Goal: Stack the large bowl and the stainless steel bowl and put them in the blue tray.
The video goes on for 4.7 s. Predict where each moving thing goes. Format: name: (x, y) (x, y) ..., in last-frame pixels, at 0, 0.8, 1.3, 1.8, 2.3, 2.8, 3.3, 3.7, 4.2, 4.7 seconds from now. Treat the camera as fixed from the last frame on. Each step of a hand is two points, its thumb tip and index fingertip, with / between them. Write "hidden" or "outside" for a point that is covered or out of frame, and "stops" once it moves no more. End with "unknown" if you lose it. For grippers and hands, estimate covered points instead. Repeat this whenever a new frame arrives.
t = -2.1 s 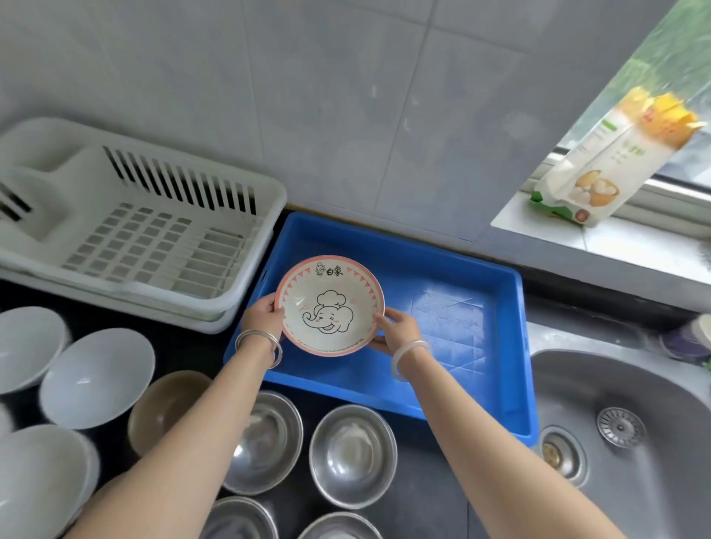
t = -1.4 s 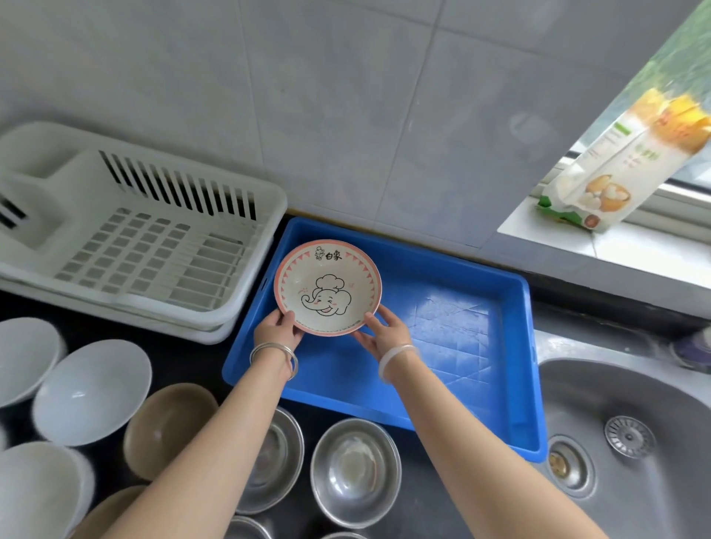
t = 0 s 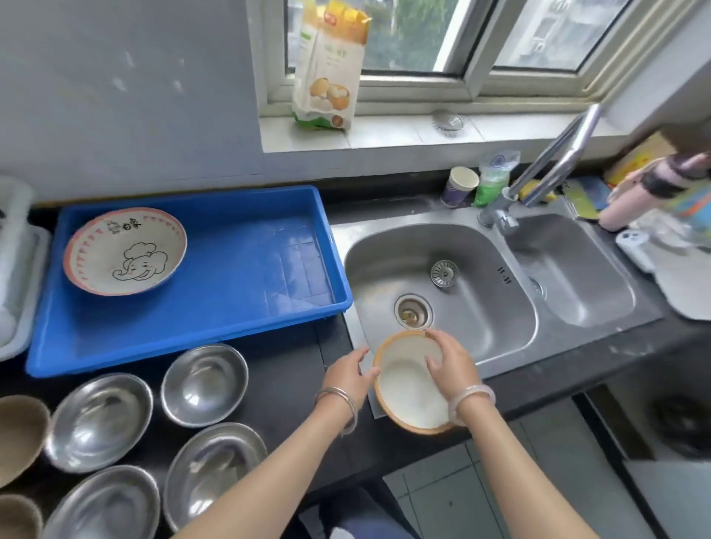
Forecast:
large orange-rimmed bowl: (417, 381) (351, 324) (178, 257) (122, 242) stops
stainless steel bowl: (204, 385) (204, 385) (204, 385) (204, 385) (204, 385) (204, 385) (204, 385) (204, 385) (215, 379) (225, 368)
stainless steel bowl: (214, 472) (214, 472) (214, 472) (214, 472) (214, 472) (214, 472) (214, 472) (214, 472) (214, 472) (245, 436)
left hand: (378, 367)/(367, 344) (304, 316)/(307, 314) (118, 274)/(125, 271) (73, 270)/(71, 247) (75, 272)/(81, 252) (82, 265)/(76, 253) (97, 304)/(92, 291) (168, 418)/(166, 404) (189, 449)/(196, 431) (201, 412)/(198, 406)
right hand: (429, 357)/(426, 332) (392, 313)/(386, 296) (222, 240)/(222, 233) (173, 225)/(162, 232) (179, 229)/(171, 234) (165, 226)/(166, 225) (176, 239)/(172, 238) (223, 336)/(217, 346) (250, 367)/(245, 367) (264, 355)/(255, 356)

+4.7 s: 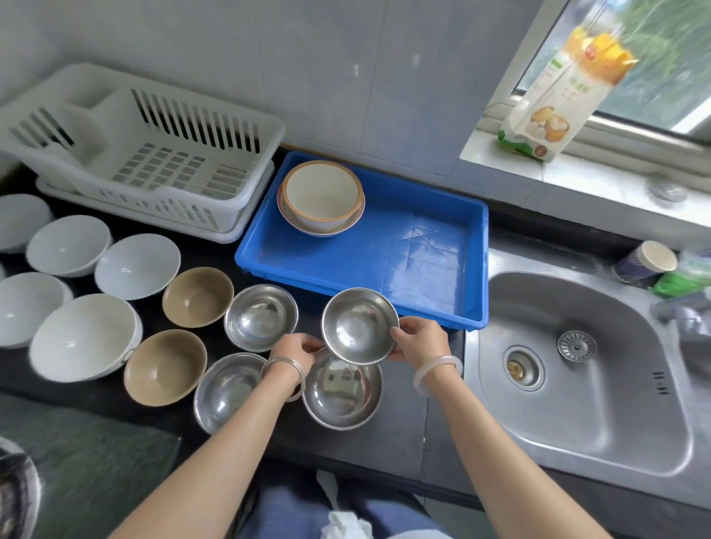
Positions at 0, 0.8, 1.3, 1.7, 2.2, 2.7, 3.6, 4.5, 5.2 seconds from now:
stainless steel bowl: (360, 326) (351, 361) (352, 350) (385, 273) (395, 251) (394, 235) (393, 207) stops
stainless steel bowl: (342, 390) (344, 371) (350, 360) (383, 282) (393, 260) (392, 245) (391, 216) stops
stainless steel bowl: (261, 318) (261, 318) (261, 318) (261, 318) (261, 318) (261, 318) (261, 318) (261, 318) (297, 327)
stainless steel bowl: (231, 392) (231, 392) (231, 392) (231, 392) (231, 392) (231, 392) (231, 392) (231, 392) (248, 394)
left hand: (326, 350)/(324, 345) (313, 358)/(317, 342) (318, 338)/(320, 327) (352, 260)/(352, 255) (366, 247)/(368, 244) (366, 237)/(372, 239) (376, 221)/(375, 220) (258, 337)/(258, 326) (227, 354)/(240, 349)
right hand: (394, 332)/(387, 328) (383, 355)/(385, 353) (381, 345)/(378, 340) (413, 272)/(410, 268) (419, 247)/(415, 248) (417, 248)/(417, 248) (413, 225)/(413, 225) (317, 306)/(308, 303) (327, 333)/(326, 319)

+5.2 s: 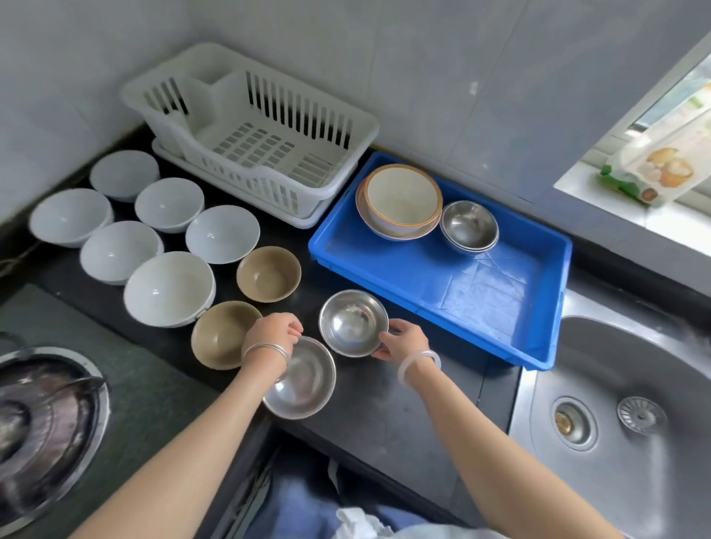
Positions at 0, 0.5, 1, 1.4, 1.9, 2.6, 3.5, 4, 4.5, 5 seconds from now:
stainless steel bowl: (353, 323) (363, 330) (357, 330) (380, 292) (477, 232) (476, 221) (479, 214) hidden hidden hidden
stainless steel bowl: (298, 377) (355, 324) (349, 319) (377, 281) (483, 222) (481, 215) (473, 219) stops
small brown bowl: (269, 273) (269, 273) (269, 273) (269, 273) (269, 273) (269, 273) (269, 273) (269, 273) (281, 273) (273, 328)
small brown bowl: (226, 335) (226, 335) (226, 335) (226, 335) (226, 335) (226, 335) (226, 335) (239, 334) (255, 336) (283, 340)
left hand: (285, 334)/(297, 331) (326, 298)/(331, 293) (330, 309)/(329, 302) (351, 267)/(351, 272) (445, 226)/(445, 220) (451, 229)/(448, 209) (401, 254)/(402, 241) (237, 342)/(220, 315) (222, 360)/(213, 332) (240, 333)/(247, 329)
right hand: (380, 336)/(380, 322) (388, 337)/(384, 331) (387, 333)/(381, 331) (413, 302)/(405, 307) (504, 243)/(498, 240) (499, 234)/(488, 233) (464, 243)/(454, 240) (293, 288)/(308, 269) (308, 284)/(307, 273) (303, 324)/(303, 312)

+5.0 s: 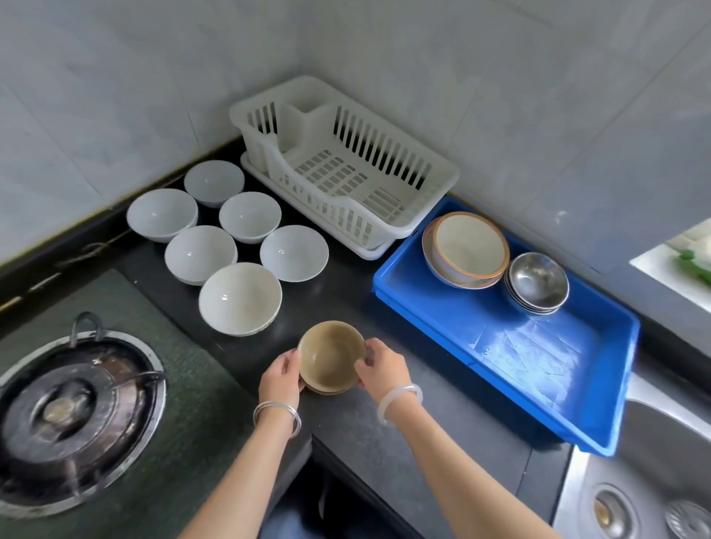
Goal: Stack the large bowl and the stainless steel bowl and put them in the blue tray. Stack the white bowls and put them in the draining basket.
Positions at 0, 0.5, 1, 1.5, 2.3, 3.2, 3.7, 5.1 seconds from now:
small brown bowl: (332, 356) (341, 353) (508, 325) (577, 347) (580, 324) stops
white ceramic bowl: (294, 253) (294, 253) (294, 253) (294, 253) (294, 253) (294, 253) (294, 253) (248, 277)
white ceramic bowl: (240, 299) (240, 299) (240, 299) (240, 299) (240, 299) (240, 299) (240, 299) (250, 312)
left hand: (297, 354)/(303, 350) (313, 358)/(314, 342) (476, 315)/(478, 306) (557, 345)/(555, 337) (563, 332)/(563, 318) (553, 331)/(547, 322) (404, 314)/(403, 297) (205, 325)/(207, 307)
right hand: (360, 357)/(360, 344) (365, 356)/(366, 340) (534, 342)/(527, 332) (588, 376)/(588, 361) (589, 348)/(586, 342) (597, 350)/(583, 344) (452, 311)/(442, 309) (283, 271)/(274, 260)

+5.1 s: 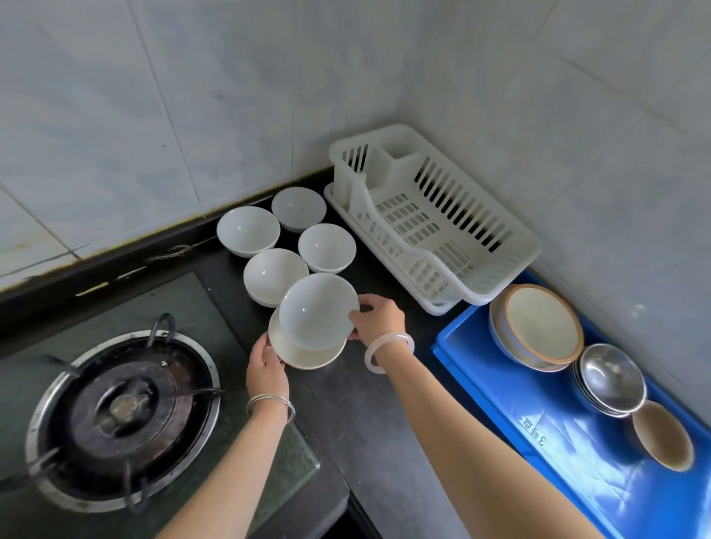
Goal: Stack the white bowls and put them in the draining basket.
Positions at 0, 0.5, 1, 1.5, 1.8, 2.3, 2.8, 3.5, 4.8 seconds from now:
white ceramic bowl: (319, 311) (315, 330) (309, 331) (370, 240) (415, 189) (416, 199) (415, 195) stops
white ceramic bowl: (306, 341) (311, 337) (310, 338) (366, 253) (409, 204) (412, 213) (410, 208) (413, 202) (414, 200)
left hand: (268, 350)/(272, 331) (276, 339)/(275, 325) (274, 334)/(274, 324) (333, 232)/(334, 229) (385, 175)/(390, 175) (391, 201)/(397, 191) (395, 198)/(397, 189) (401, 189)/(395, 195) (266, 299)/(249, 279)
right hand: (357, 315)/(349, 300) (351, 328)/(343, 324) (339, 332)/(337, 319) (408, 243)/(406, 233) (446, 196)/(444, 192) (440, 204)/(438, 203) (437, 200)/(435, 202) (443, 192)/(441, 196) (347, 266)/(349, 259)

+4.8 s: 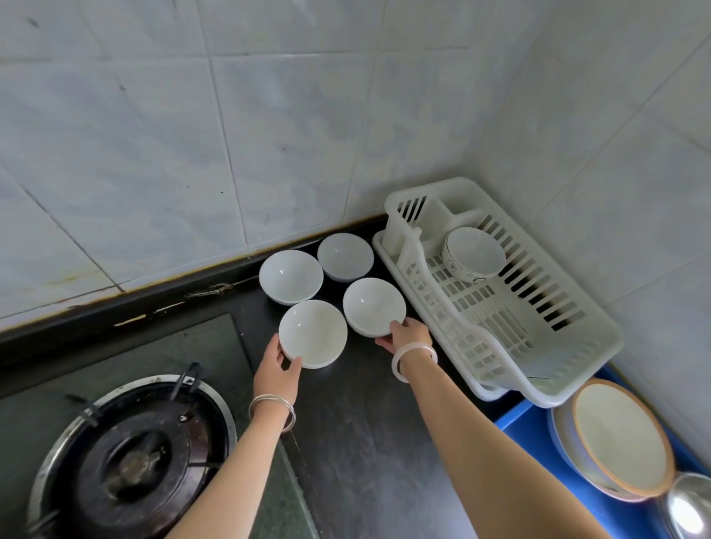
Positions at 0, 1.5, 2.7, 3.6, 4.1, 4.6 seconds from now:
white ceramic bowl: (373, 306) (324, 325) (530, 313) (533, 315) stops
white ceramic bowl: (312, 333) (323, 338) (521, 325) (525, 327) stops
left hand: (299, 358)/(283, 332) (292, 335)/(293, 318) (500, 311)/(501, 307) (504, 306)/(508, 307) (418, 267)/(413, 253) (280, 292)/(255, 266)
right hand: (389, 329)/(392, 319) (350, 336)/(351, 315) (557, 290)/(553, 309) (567, 302)/(562, 313) (474, 268)/(462, 265) (362, 269)/(376, 267)

